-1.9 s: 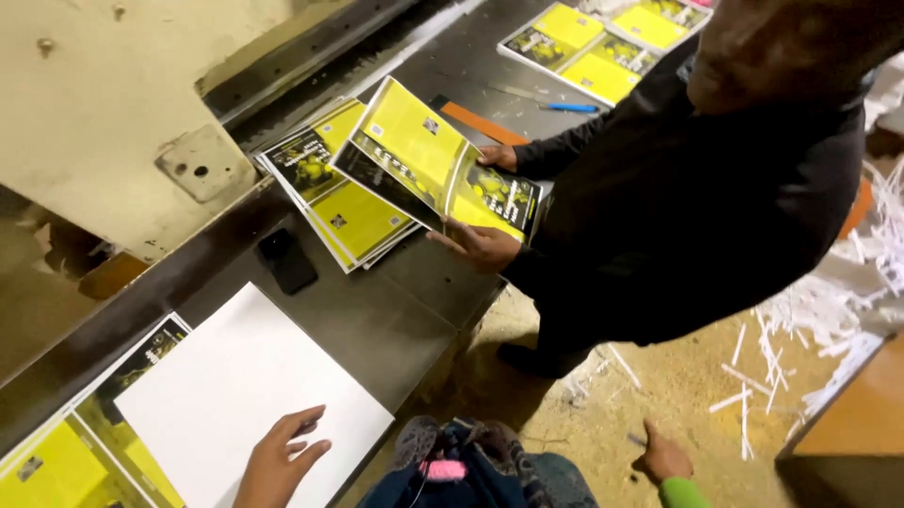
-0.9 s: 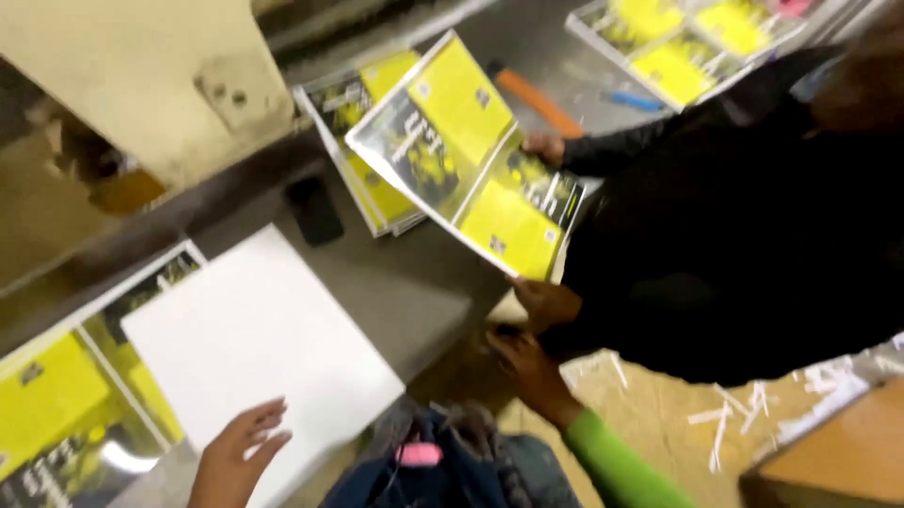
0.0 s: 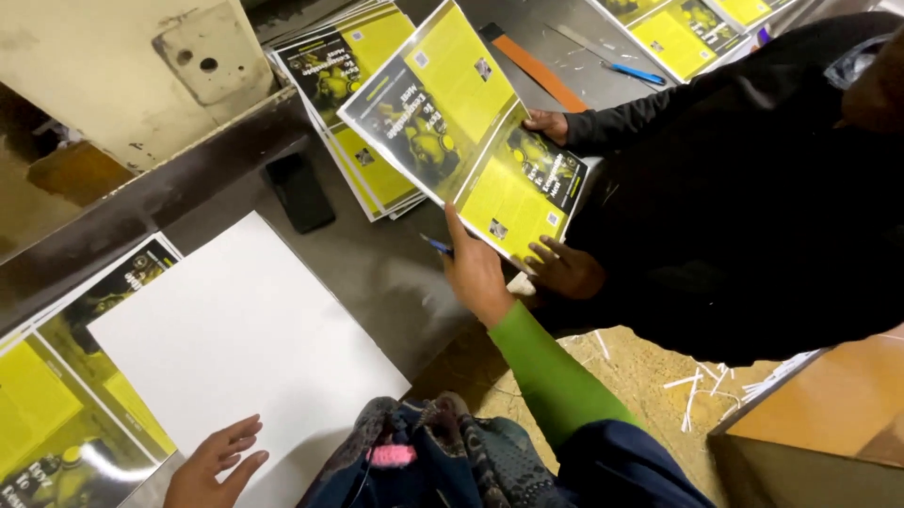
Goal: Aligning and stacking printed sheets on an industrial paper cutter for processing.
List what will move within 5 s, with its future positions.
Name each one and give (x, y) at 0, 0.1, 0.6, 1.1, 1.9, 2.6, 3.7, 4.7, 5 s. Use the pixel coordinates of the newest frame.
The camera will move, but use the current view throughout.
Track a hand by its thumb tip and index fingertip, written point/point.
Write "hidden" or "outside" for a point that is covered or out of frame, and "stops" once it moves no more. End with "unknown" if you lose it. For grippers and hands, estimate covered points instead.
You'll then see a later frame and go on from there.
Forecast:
dark blue pen: (438, 246) (432, 242) (417, 258) (428, 285) (437, 310) (468, 332) (457, 346) (456, 352) (474, 330)
thin paper offcut strip: hidden hidden hidden (425, 344) (426, 371) (417, 370) hidden (425, 377) (427, 373)
left hand: (265, 456)/(257, 419) (255, 463)/(248, 428) (241, 464)/(238, 430) (331, 386)/(334, 352) (406, 358)/(416, 339) (388, 349)/(383, 354) (424, 374)/(429, 364) (414, 355)/(412, 343) (413, 354)/(416, 348)
right hand: (444, 257)/(453, 202) (441, 251)/(449, 192) (432, 269)/(433, 214) (399, 312)/(390, 282) (405, 356)/(401, 309) (436, 364)/(435, 359) (410, 370)/(411, 364) (429, 356)/(403, 340) (447, 338)/(425, 329)

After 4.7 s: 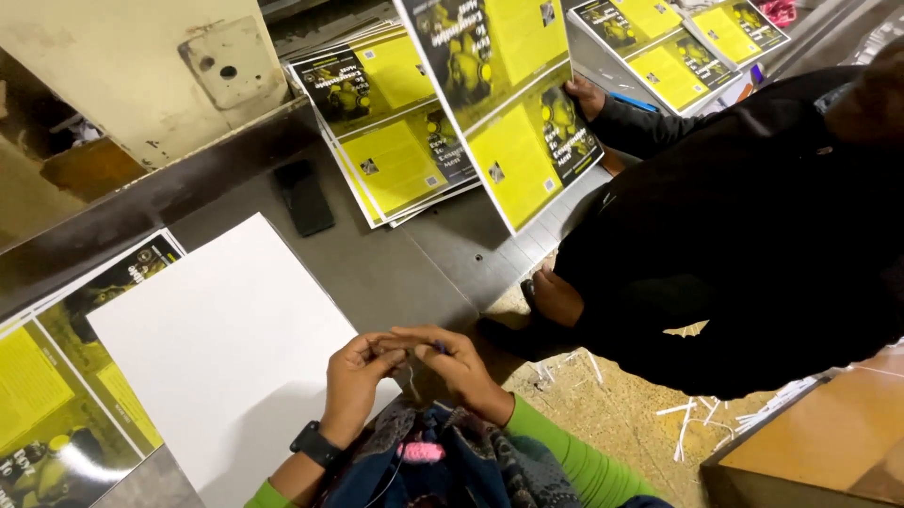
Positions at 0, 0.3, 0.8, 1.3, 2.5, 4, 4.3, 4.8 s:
dark blue pen: (441, 347) (460, 329) (455, 336) (458, 332) (453, 339) (545, 393) (566, 391) (512, 335)
thin paper offcut strip: (410, 373) (412, 370) (416, 367) (399, 368) (428, 350) hidden hidden hidden
left hand: (401, 353)/(399, 341) (400, 352)/(403, 346) (406, 353)/(407, 330) (398, 349)/(393, 338) (353, 335)/(373, 331) (411, 235)/(396, 221) (381, 314)/(380, 289) (351, 339)/(352, 323)
right hand: (414, 350)/(390, 333) (433, 336)/(413, 326) (411, 353)/(411, 344) (424, 342)/(414, 328) (432, 346)/(433, 339) (535, 391)/(526, 379) (555, 387)/(550, 377) (500, 335)/(495, 330)

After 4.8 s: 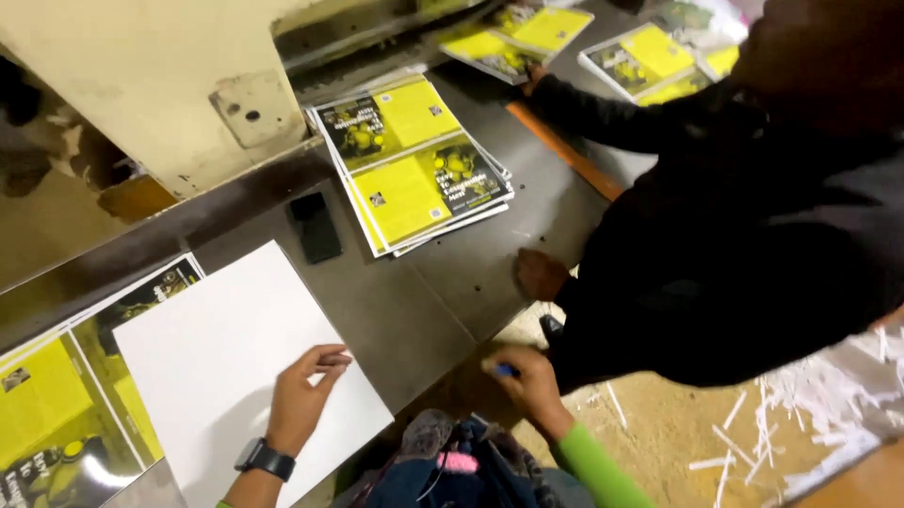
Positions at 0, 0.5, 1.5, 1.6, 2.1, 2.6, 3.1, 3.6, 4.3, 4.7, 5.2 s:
dark blue pen: (504, 370) (438, 296) (439, 297) (437, 295) (438, 296) (438, 298) (437, 297) (435, 296) (441, 302) (442, 297) (503, 203)
left hand: (343, 366)/(346, 350) (313, 341)/(313, 334) (318, 353)/(316, 330) (318, 352)/(317, 330) (320, 349)/(317, 330) (321, 351)/(318, 331) (321, 351)/(317, 333) (321, 351)/(318, 331) (315, 358)/(314, 335) (316, 360)/(315, 335) (301, 373)/(298, 353)
right hand: (491, 370)/(487, 364) (443, 298)/(448, 293) (444, 301)/(445, 284) (444, 299)/(445, 285) (442, 302)/(445, 287) (442, 301)/(446, 287) (442, 302)/(447, 290) (441, 299)/(446, 287) (449, 308)/(449, 300) (447, 304)/(445, 291) (502, 218)/(504, 185)

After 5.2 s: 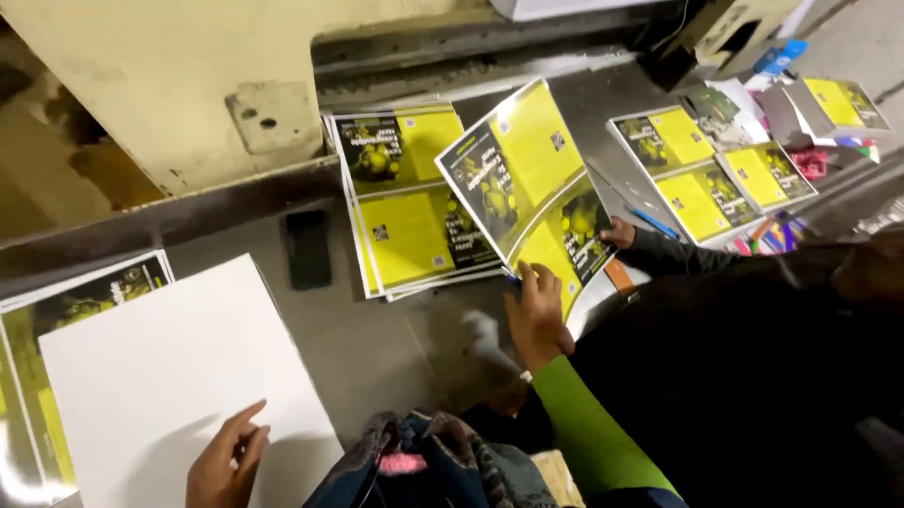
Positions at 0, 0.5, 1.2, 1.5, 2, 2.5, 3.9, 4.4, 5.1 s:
bunch of yellow and black printed sheets: (534, 198) (534, 198) (407, 268) (405, 243) (436, 251) (441, 237) (411, 285) (410, 275) (416, 267)
dark blue pen: (514, 281) (530, 279) (443, 356) (552, 260) (556, 257) (546, 269) (501, 307) stops
left hand: (263, 434)/(264, 406) (301, 441)/(298, 415) (402, 319)/(394, 306) (397, 301)/(366, 333) (367, 303)/(340, 270) (340, 240)/(327, 185) (352, 263)/(348, 229) (401, 341)/(385, 313) (346, 322)/(346, 310)
right hand: (510, 294)/(520, 264) (538, 277)/(539, 270) (419, 360)/(426, 340) (513, 261)/(545, 224) (514, 263)/(527, 250) (507, 266)/(519, 263) (475, 317)/(474, 301) (477, 316)/(474, 306) (476, 313)/(480, 307)

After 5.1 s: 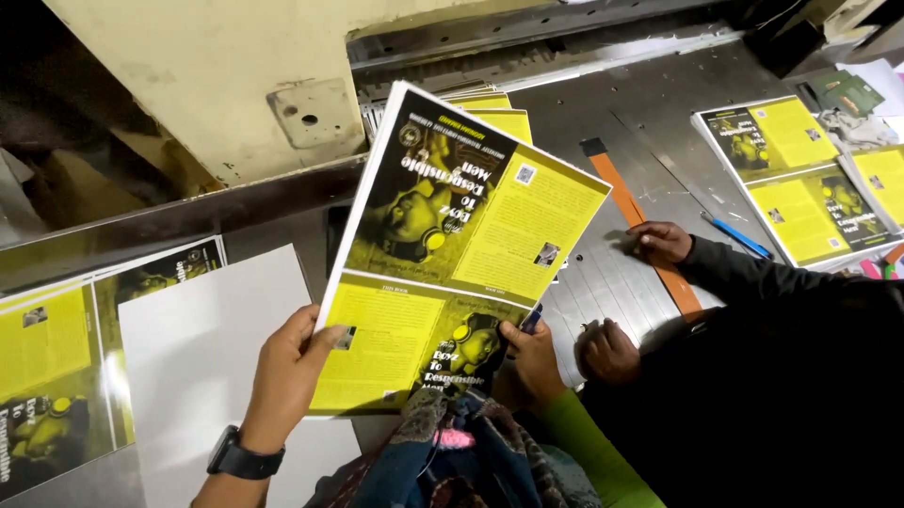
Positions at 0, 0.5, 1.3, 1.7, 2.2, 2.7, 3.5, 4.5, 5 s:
bunch of yellow and black printed sheets: (445, 268) (454, 255) (435, 317) (417, 287) (446, 279) (433, 250) (481, 251) (767, 197) (767, 197)
dark blue pen: (531, 320) (585, 308) (597, 325) (597, 323) (582, 344) (555, 332) (553, 337) (547, 357) (543, 370)
left hand: (341, 328)/(347, 314) (284, 326)/(296, 308) (299, 344)/(278, 315) (315, 219)/(295, 215) (258, 190)/(304, 198) (457, 304)/(461, 247) (510, 347)/(513, 250) (443, 363)/(462, 340) (339, 384)/(353, 374)
right hand: (502, 323)/(507, 318) (546, 299)/(575, 276) (566, 329)/(577, 320) (553, 326)/(559, 317) (543, 342)/(550, 329) (518, 330)/(526, 328) (510, 329)/(523, 331) (570, 282)/(542, 275) (606, 222)/(587, 221)

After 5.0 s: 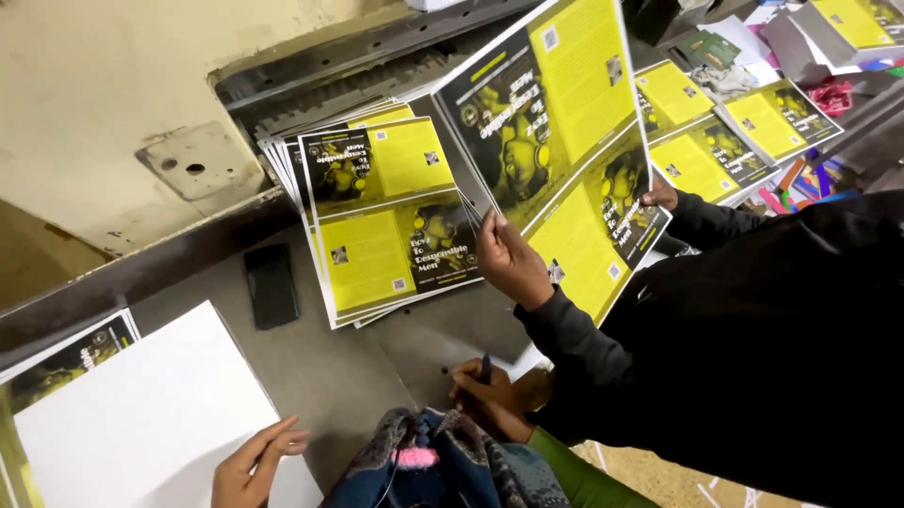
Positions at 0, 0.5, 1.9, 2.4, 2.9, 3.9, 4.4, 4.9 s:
dark blue pen: (486, 370) (483, 370) (430, 346) (471, 315) (728, 306) (619, 236) (582, 230) (483, 209)
left hand: (283, 437)/(298, 422) (294, 439)/(307, 421) (315, 450)/(325, 432) (319, 449)/(328, 432) (314, 450)/(325, 433) (300, 469)/(316, 435) (298, 449)/(307, 435) (334, 286)/(313, 292)
right hand: (514, 215)/(496, 217) (454, 382)/(453, 380) (435, 356)/(423, 339) (463, 326)/(447, 314) (689, 303)/(677, 289) (613, 249)/(598, 251) (576, 235)/(561, 250) (472, 219)/(475, 215)

